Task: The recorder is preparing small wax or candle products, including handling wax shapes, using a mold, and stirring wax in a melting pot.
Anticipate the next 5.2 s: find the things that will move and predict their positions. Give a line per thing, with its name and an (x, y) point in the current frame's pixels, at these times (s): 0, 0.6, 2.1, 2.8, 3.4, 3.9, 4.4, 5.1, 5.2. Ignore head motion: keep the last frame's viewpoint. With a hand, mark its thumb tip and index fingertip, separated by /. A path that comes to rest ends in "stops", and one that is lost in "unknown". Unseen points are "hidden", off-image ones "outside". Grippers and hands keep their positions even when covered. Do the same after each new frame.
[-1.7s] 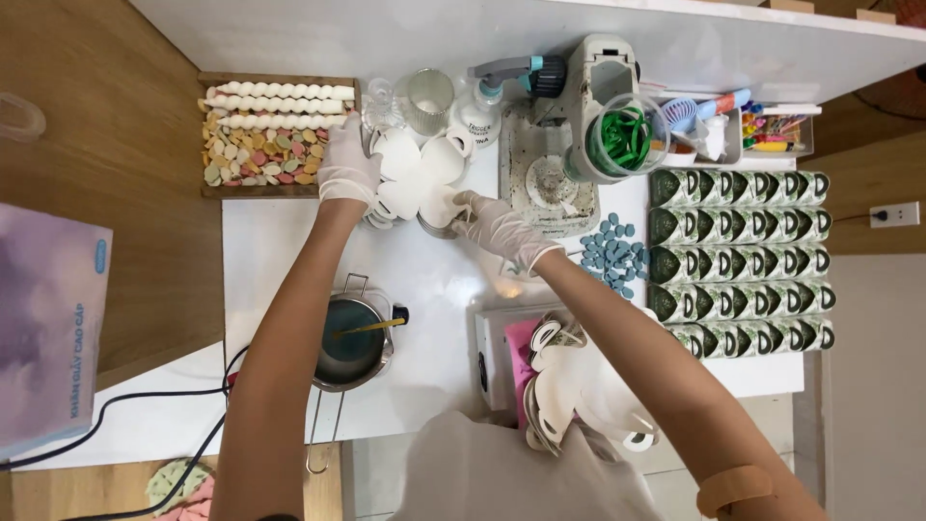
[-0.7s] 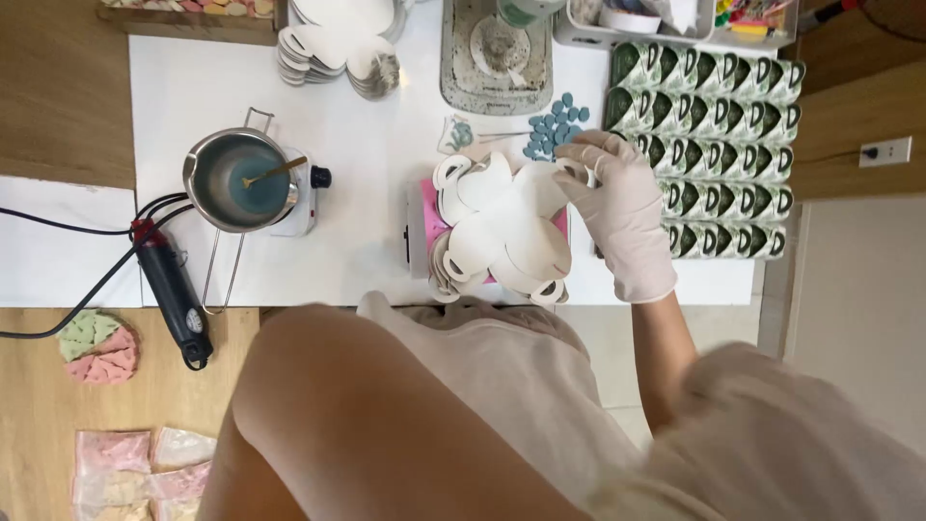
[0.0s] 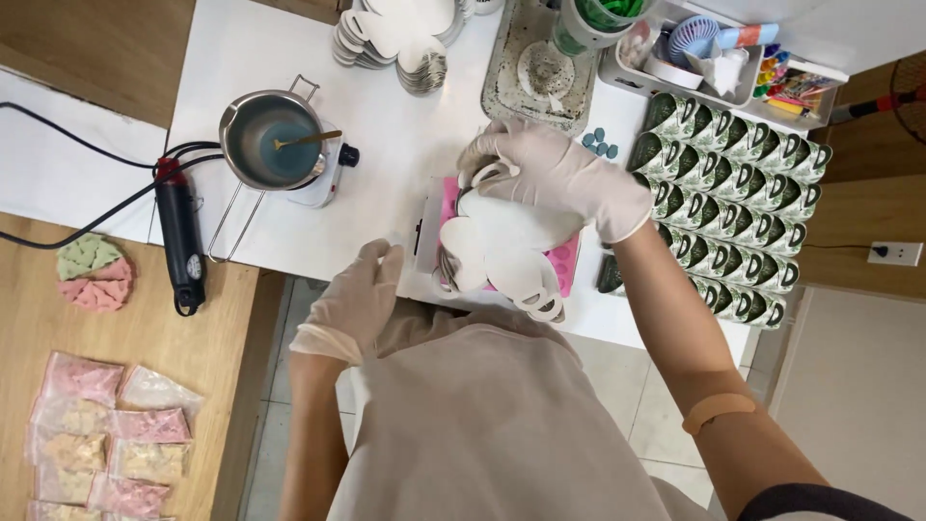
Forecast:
stack of white petal-shaped box blanks: (502, 243) (495, 247) (516, 240) (535, 236) (522, 166) (535, 160) (562, 131) (490, 149) (488, 160)
left hand: (395, 262)/(384, 252) (426, 269)/(427, 259) (451, 272)/(452, 244) (460, 251)/(455, 217) (462, 92)/(453, 53) (448, 104)/(469, 99) (411, 112)/(469, 85) (418, 118)/(410, 101) (418, 127)/(414, 118)
right hand: (488, 198)/(471, 175) (516, 225)/(517, 205) (577, 224)/(605, 197) (588, 231)/(607, 199) (575, 211)/(617, 140) (632, 153)/(614, 144) (639, 157)/(629, 147) (554, 197)/(626, 141) (558, 178)/(620, 129)

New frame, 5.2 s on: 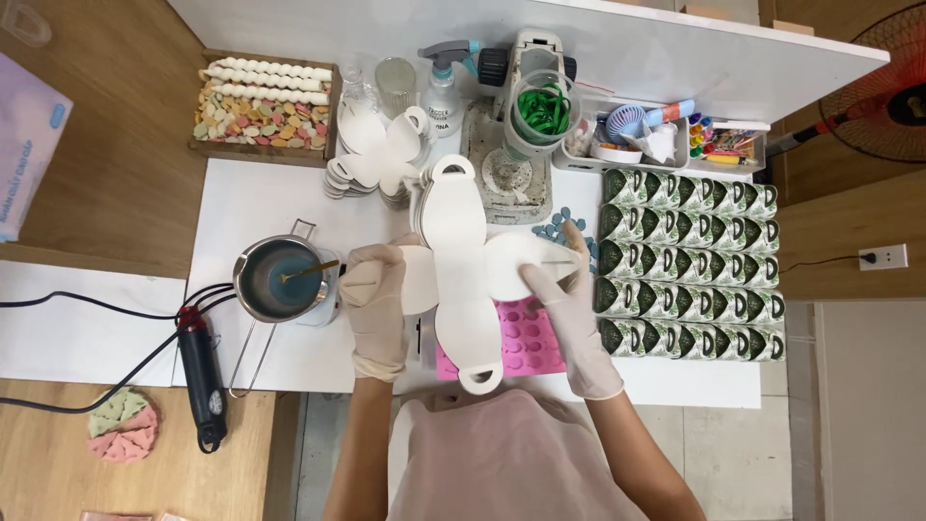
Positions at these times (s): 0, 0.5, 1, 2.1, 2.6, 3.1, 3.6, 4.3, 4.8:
stack of white petal-shaped box blanks: (463, 272) (465, 275) (455, 316) (372, 143) (372, 133) (383, 149) stops
white tissue with blue wax stain: (474, 240) (474, 240) (474, 240) (474, 240) (474, 240) (474, 240) (473, 243) (437, 241) (462, 259)
metal tweezers: (509, 240) (509, 240) (509, 240) (509, 240) (509, 240) (509, 240) (509, 240) (515, 250) (483, 248)
left hand: (398, 263)/(393, 257) (401, 264)/(407, 252) (384, 259)/(398, 223) (349, 182)/(356, 140) (370, 200)/(375, 150) (438, 263)/(430, 254) (465, 238)/(446, 227) (424, 237)/(419, 240) (436, 259)/(451, 237)
right hand: (525, 277)/(570, 226) (505, 276)/(505, 240) (473, 243)/(449, 224) (403, 134)/(385, 100) (486, 193)/(485, 164) (582, 293)/(581, 275) (639, 336)/(642, 315) (533, 254)/(528, 241) (495, 256)/(485, 231)

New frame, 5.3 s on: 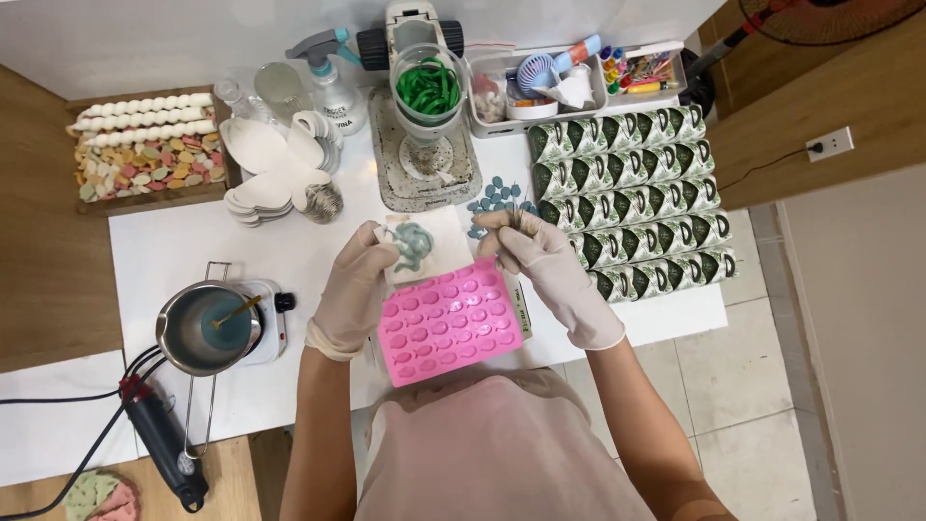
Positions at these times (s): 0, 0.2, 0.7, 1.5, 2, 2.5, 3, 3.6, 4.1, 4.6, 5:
white tissue with blue wax stain: (424, 242) (436, 242) (462, 246) (444, 244) (409, 265) (419, 318) (430, 323) (420, 318) (416, 315) (421, 325) (389, 305)
metal tweezers: (509, 221) (517, 233) (501, 261) (497, 251) (460, 254) (498, 292) (496, 276) (498, 241) (450, 246) (504, 302) (509, 258)
left hand: (395, 253)/(406, 229) (412, 245)/(398, 217) (484, 257)/(476, 229) (440, 257)/(414, 208) (422, 277)/(403, 234) (412, 315)/(402, 280) (444, 320)/(436, 314) (412, 337)/(401, 307) (395, 326)/(386, 299) (404, 314)/(398, 306) (360, 301)/(350, 289)
right hand: (498, 233)/(477, 225) (510, 245)/(487, 233) (492, 272)/(487, 273) (474, 264)/(489, 237) (430, 261)/(438, 242) (468, 296)/(463, 290) (467, 281)/(465, 272) (475, 246)/(472, 235) (447, 238)/(448, 231) (491, 303)/(484, 285) (472, 282)/(473, 263)

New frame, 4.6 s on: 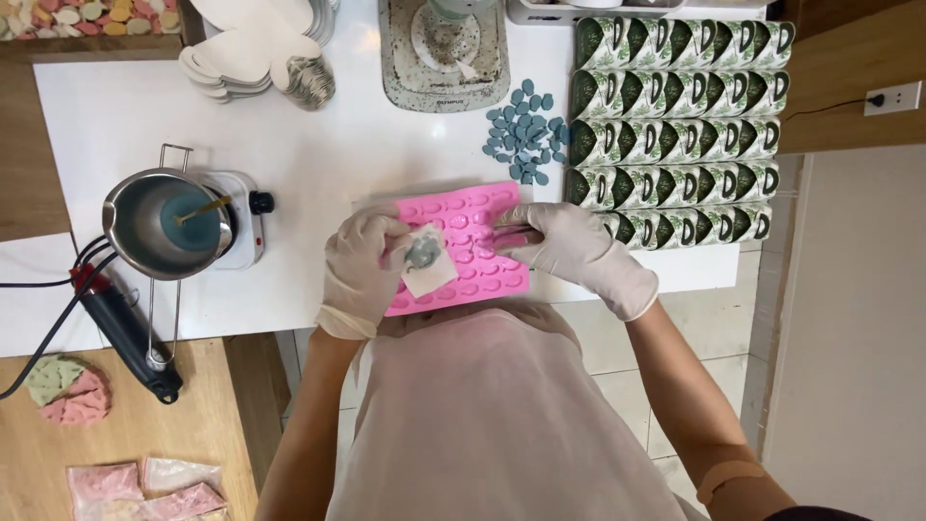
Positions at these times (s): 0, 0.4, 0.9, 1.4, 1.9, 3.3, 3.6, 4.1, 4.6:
white tissue with blue wax stain: (425, 259) (393, 225) (435, 210) (440, 222) (430, 245) (441, 245) (440, 243) (375, 123) (391, 142)
metal tweezers: (512, 232) (520, 196) (477, 231) (498, 240) (476, 257) (463, 260) (460, 262) (523, 238) (530, 242)
left hand: (407, 244)/(401, 234) (356, 221)/(344, 204) (415, 228)/(427, 206) (443, 263)/(430, 220) (448, 270)/(435, 238) (451, 279)/(440, 225) (450, 283)/(442, 227) (376, 152)/(365, 102) (368, 171)/(358, 145)
right hand: (511, 245)/(505, 223) (496, 222)/(500, 197) (447, 245)/(465, 220) (481, 252)/(479, 226) (449, 274)/(465, 243) (453, 271)/(464, 254) (452, 273)/(467, 254) (516, 250)/(529, 241) (510, 252)/(518, 233)

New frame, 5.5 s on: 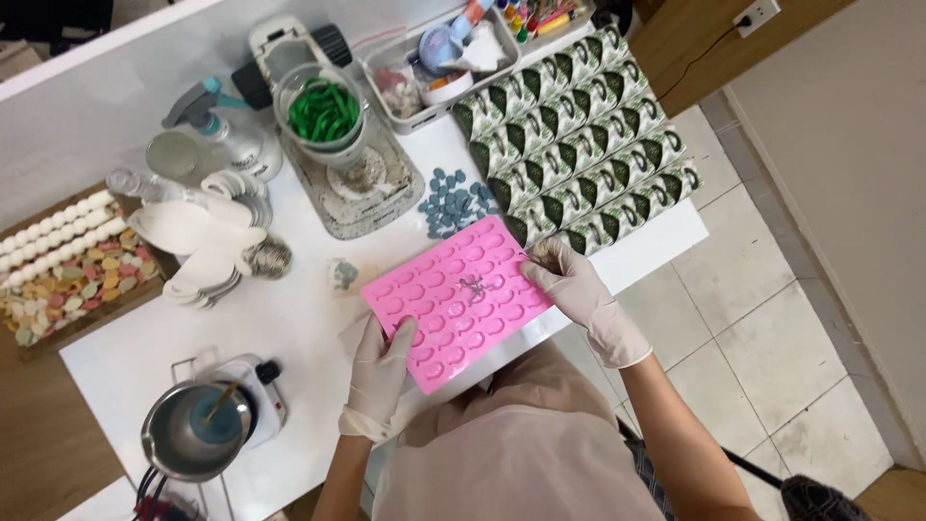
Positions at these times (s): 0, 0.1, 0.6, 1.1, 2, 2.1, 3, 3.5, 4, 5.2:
pink silicone mold: (460, 301) (488, 243) outside outside (569, 53) (544, 99) (421, 341) (425, 332) stops
metal tweezers: (540, 260) (565, 214) outside outside (639, 30) (611, 73) (499, 300) (486, 208) (358, 156) (361, 166)
left hand: (410, 320)/(407, 299) (433, 273)/(428, 251) (538, 19)/(534, 19) (514, 9)/(516, 10) (514, 89)/(507, 97) (487, 130)/(483, 137) (374, 377)/(358, 367) (360, 399)/(341, 391) (385, 425)/(363, 427) unknown
right hand: (522, 265)/(528, 267) (546, 222)/(550, 224) outside outside (620, 44)/(619, 47) (600, 88)/(592, 90) (500, 311)/(507, 308) (490, 210)/(488, 205) (365, 160)/(369, 149) (222, 382)/(228, 364)

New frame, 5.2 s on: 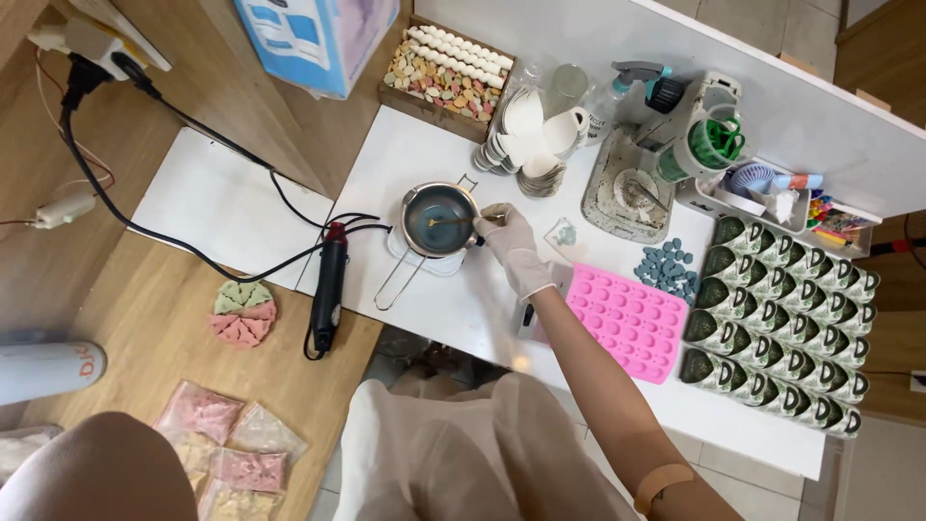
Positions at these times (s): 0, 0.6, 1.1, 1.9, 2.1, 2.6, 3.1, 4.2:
gold stirring spoon: (463, 220) (450, 217) (452, 222) (465, 219) (455, 211) (434, 212) (446, 218) (447, 236)
left hand: (911, 122)/(693, 214) (391, 276)/(359, 253) (411, 298)/(394, 259) (410, 297)/(403, 257) (399, 292)/(396, 252) (389, 283)/(392, 244) stops
right hand: (478, 220)/(484, 214) (459, 212)/(450, 214) (464, 214)/(456, 215) (494, 207)/(487, 206) (477, 194)/(469, 201) (431, 183)/(436, 190) (461, 202)/(460, 212) (475, 219)/(464, 228)

